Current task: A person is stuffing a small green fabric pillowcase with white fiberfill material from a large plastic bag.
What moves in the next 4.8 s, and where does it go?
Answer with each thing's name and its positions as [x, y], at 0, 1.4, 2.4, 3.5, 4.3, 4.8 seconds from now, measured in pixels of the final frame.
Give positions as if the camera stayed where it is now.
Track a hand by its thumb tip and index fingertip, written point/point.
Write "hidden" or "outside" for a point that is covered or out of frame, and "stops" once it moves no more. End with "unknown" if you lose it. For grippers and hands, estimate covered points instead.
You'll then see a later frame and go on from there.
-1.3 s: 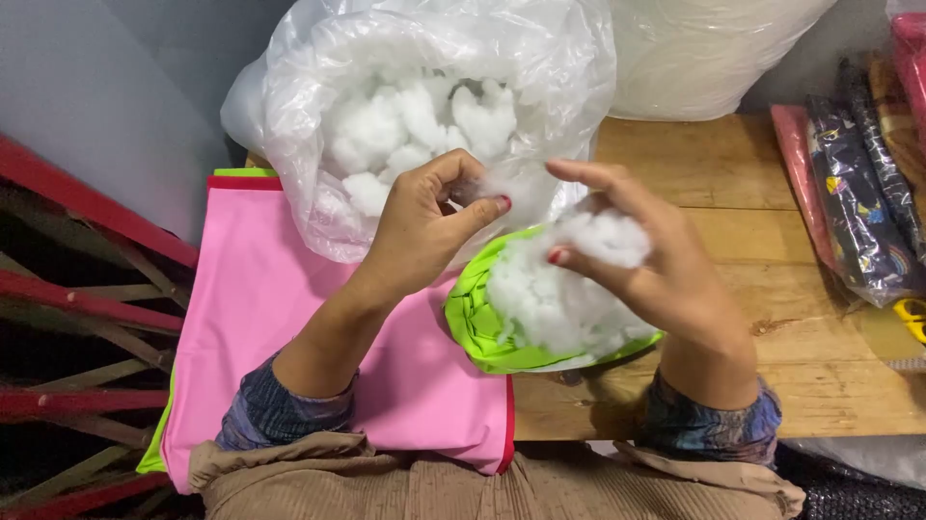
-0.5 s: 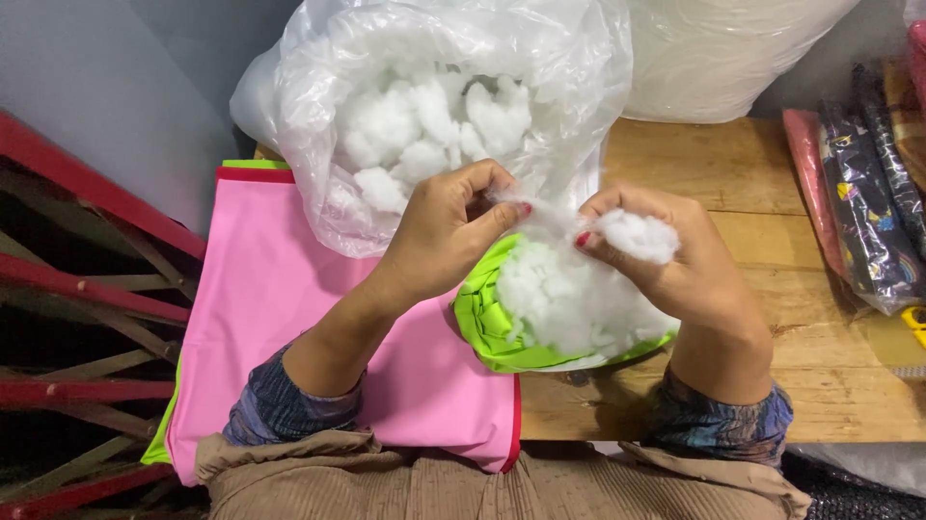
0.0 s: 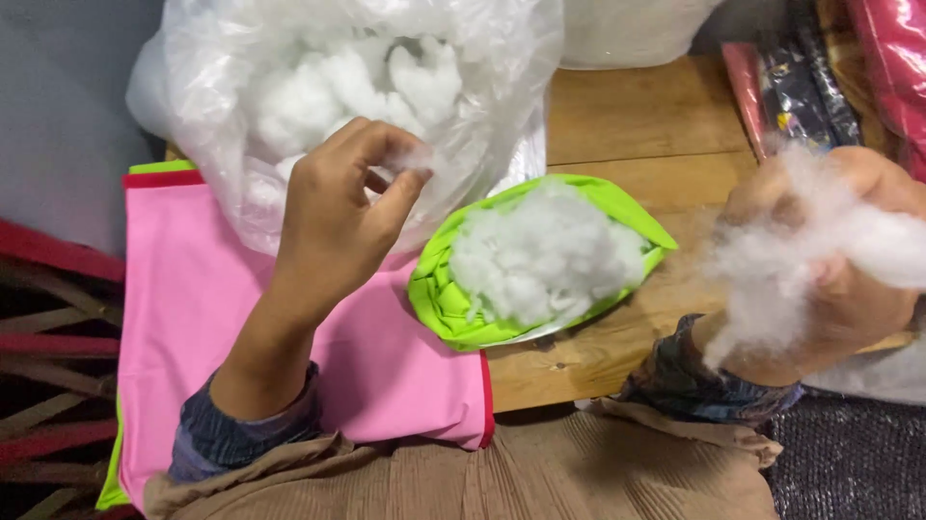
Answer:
white fiberfill tuft: [810, 246] [549, 244] hidden hidden hidden hidden
white fiberfill clump: [425, 81] [425, 81] [425, 81] [397, 95] [487, 184] [502, 209]
left hand: [421, 169]/[420, 164] [557, 303]/[531, 230] [537, 289]/[528, 232] [332, 156]/[360, 143] [481, 181]/[487, 176] [500, 219]/[497, 217]
right hand: [815, 266]/[806, 217] [565, 316]/[540, 225] [535, 252]/[526, 213] [435, 95]/[436, 107] [498, 216]/[498, 185] [529, 200]/[518, 188]

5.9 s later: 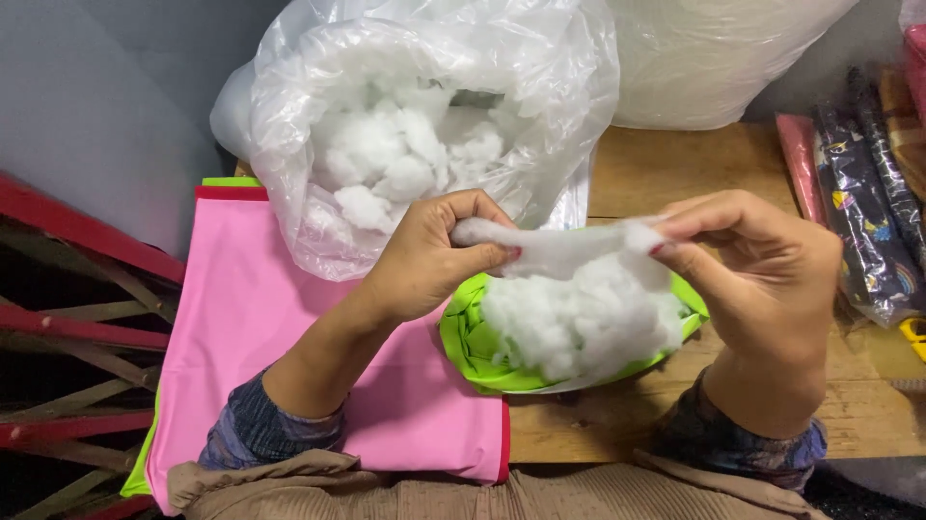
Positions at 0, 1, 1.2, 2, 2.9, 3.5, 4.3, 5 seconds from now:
white fiberfill clump: [561, 246] [528, 237] [545, 225] [529, 230] [542, 229] [640, 287] [573, 264] [555, 267]
left hand: [519, 253]/[509, 243] [518, 235]/[506, 238] [503, 223]/[492, 218] [514, 223]/[505, 220] [526, 242]/[530, 232] [497, 240]/[536, 196] [529, 260]/[529, 250] [529, 258]/[532, 233]
right hand: [647, 246]/[665, 229] [587, 244]/[588, 241] [648, 235]/[647, 233] [587, 271]/[593, 263] [567, 248]/[587, 247] [663, 302]/[696, 287] [624, 259]/[608, 257] [589, 289]/[567, 286]

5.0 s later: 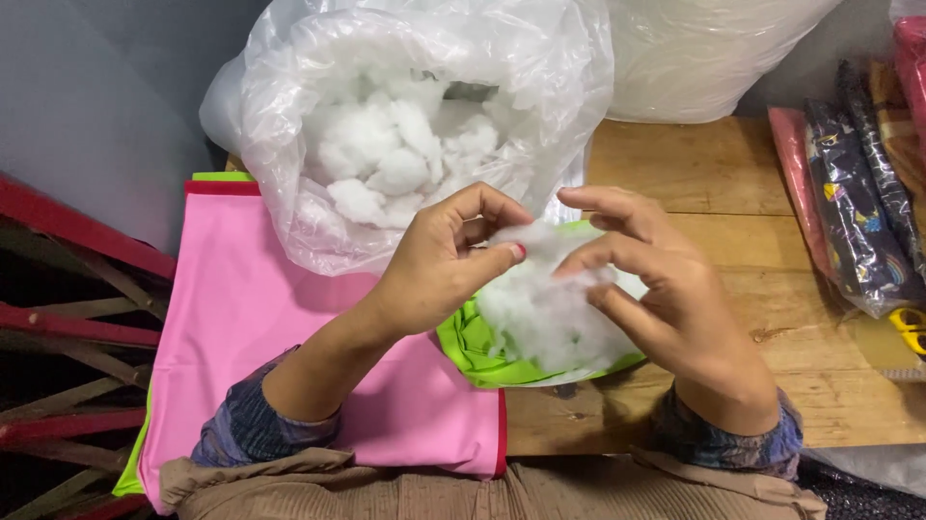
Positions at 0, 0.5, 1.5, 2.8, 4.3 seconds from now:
white fiberfill clump: [550, 260] [585, 303] [556, 293] hidden hidden
white fiberfill clump: [356, 201] [356, 201] [356, 201] [387, 170] [508, 239]
left hand: [524, 251]/[526, 226] [515, 249]/[507, 245] [554, 344]/[549, 276] [365, 176]/[348, 184] [512, 271]/[510, 203]
right hand: [584, 281]/[562, 278] [608, 302]/[598, 289] [554, 324]/[558, 274] [412, 156]/[406, 129] [526, 280]/[543, 237]

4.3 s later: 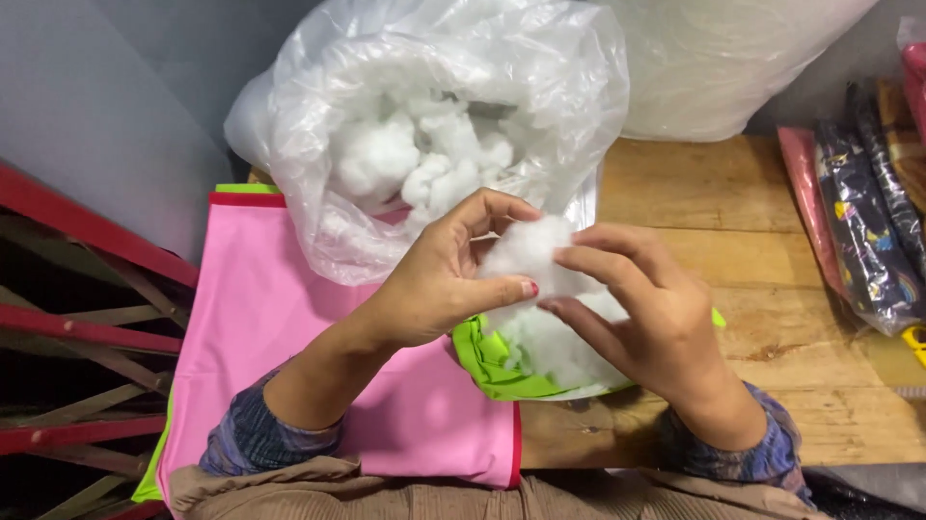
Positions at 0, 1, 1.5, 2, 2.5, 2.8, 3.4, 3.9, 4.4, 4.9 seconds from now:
white fiberfill clump: [530, 257] [513, 236] [548, 288] [585, 268] [564, 278] [550, 293] [749, 300] [550, 293] [689, 296] [561, 304]
left hand: [534, 289]/[532, 223] [475, 253]/[496, 233] [550, 312]/[556, 274] [500, 279]/[514, 243] [520, 277]/[507, 253] [520, 311]/[532, 277] [501, 256]/[495, 236] [546, 302]/[544, 281] [489, 230]/[477, 219] [526, 304]/[515, 277]
right hand: [547, 297]/[565, 256] [779, 272]/[777, 232] [593, 285]/[581, 280] [672, 259]/[675, 263] [636, 317]/[635, 305] [582, 302]/[577, 299] [754, 314]/[799, 279] [584, 306]/[579, 287] [719, 303]/[738, 281] [596, 327]/[584, 324]

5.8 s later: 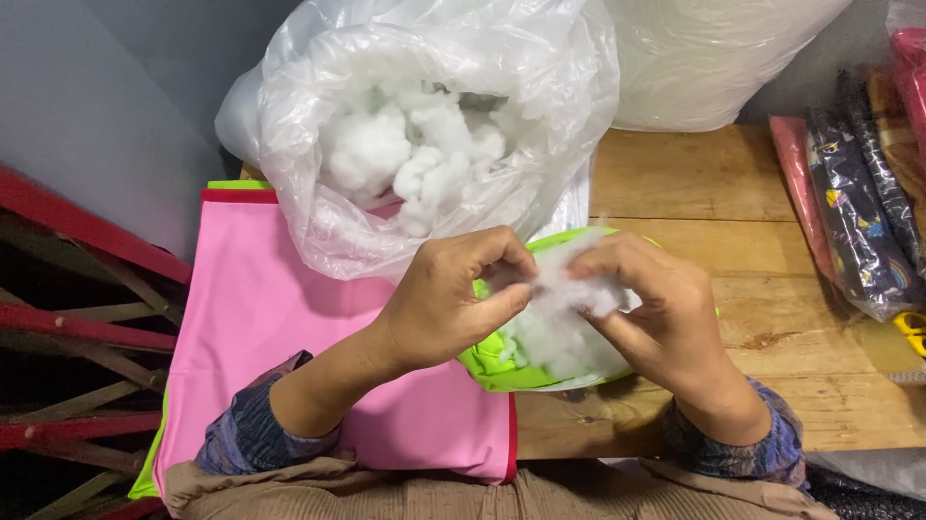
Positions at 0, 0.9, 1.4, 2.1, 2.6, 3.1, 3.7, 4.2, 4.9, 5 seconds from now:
white fiberfill clump: [567, 282] [770, 306] [553, 287] [740, 322] [580, 297] [564, 306] hidden hidden hidden hidden
white fiberfill clump: [435, 156] [435, 156] [435, 156] [435, 156] [435, 156] [435, 156] [435, 156] [431, 180] [466, 210] [456, 206]
left hand: [527, 288]/[528, 280] [471, 222]/[465, 218] [526, 277]/[536, 256] [492, 268]/[532, 238] [591, 360]/[580, 280] [544, 323]/[554, 276] [447, 229]/[430, 148] [432, 218]/[422, 197] [454, 218]/[460, 201] [478, 218]/[457, 176]
right hand: [571, 296]/[579, 282] [773, 311]/[796, 287] [568, 312]/[551, 259] [750, 334]/[744, 287] [563, 344]/[576, 280] [565, 305]/[569, 261] [583, 321]/[580, 211] [447, 179]/[447, 178] [489, 243]/[498, 264] [472, 252]/[470, 272]

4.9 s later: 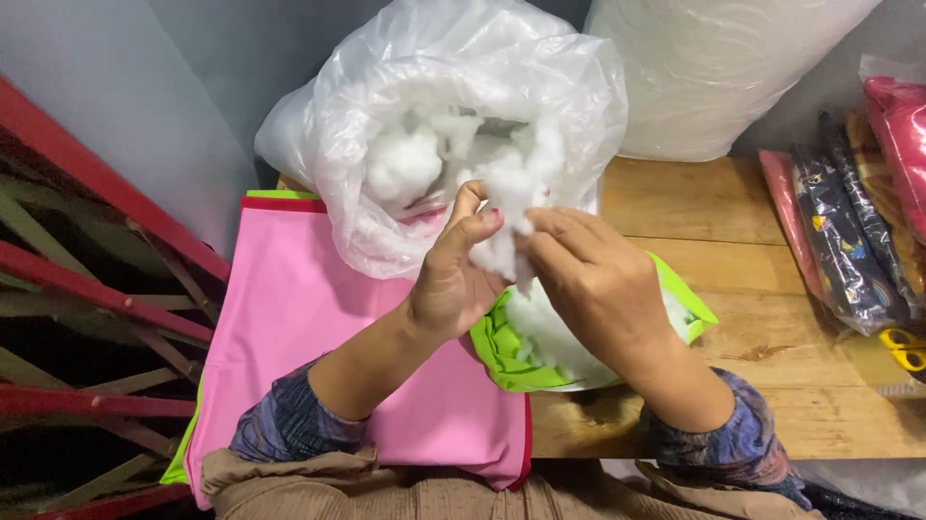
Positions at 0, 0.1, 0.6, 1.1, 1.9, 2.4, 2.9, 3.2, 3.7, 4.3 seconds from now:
white fiberfill clump: [511, 209] [500, 208] [502, 206] [540, 256] [525, 232] [527, 255] [508, 216] [529, 245] [515, 233] [553, 242]
left hand: [500, 216]/[503, 203] [518, 218]/[497, 184] [517, 201]/[522, 185] [550, 259]/[565, 236] [526, 244]/[521, 226] [553, 266]/[546, 240] [525, 224]/[505, 206] [546, 269]/[545, 230] [515, 218]/[538, 209] [543, 235]/[549, 222]
right hand: [533, 237]/[538, 256] [516, 245]/[512, 263] [637, 255]/[626, 230] [591, 254]/[592, 253] [728, 238]/[728, 233] [577, 273]/[601, 273] [762, 269]/[802, 260] [571, 283]/[584, 203] [682, 250]/[692, 241] [585, 273]/[601, 273]

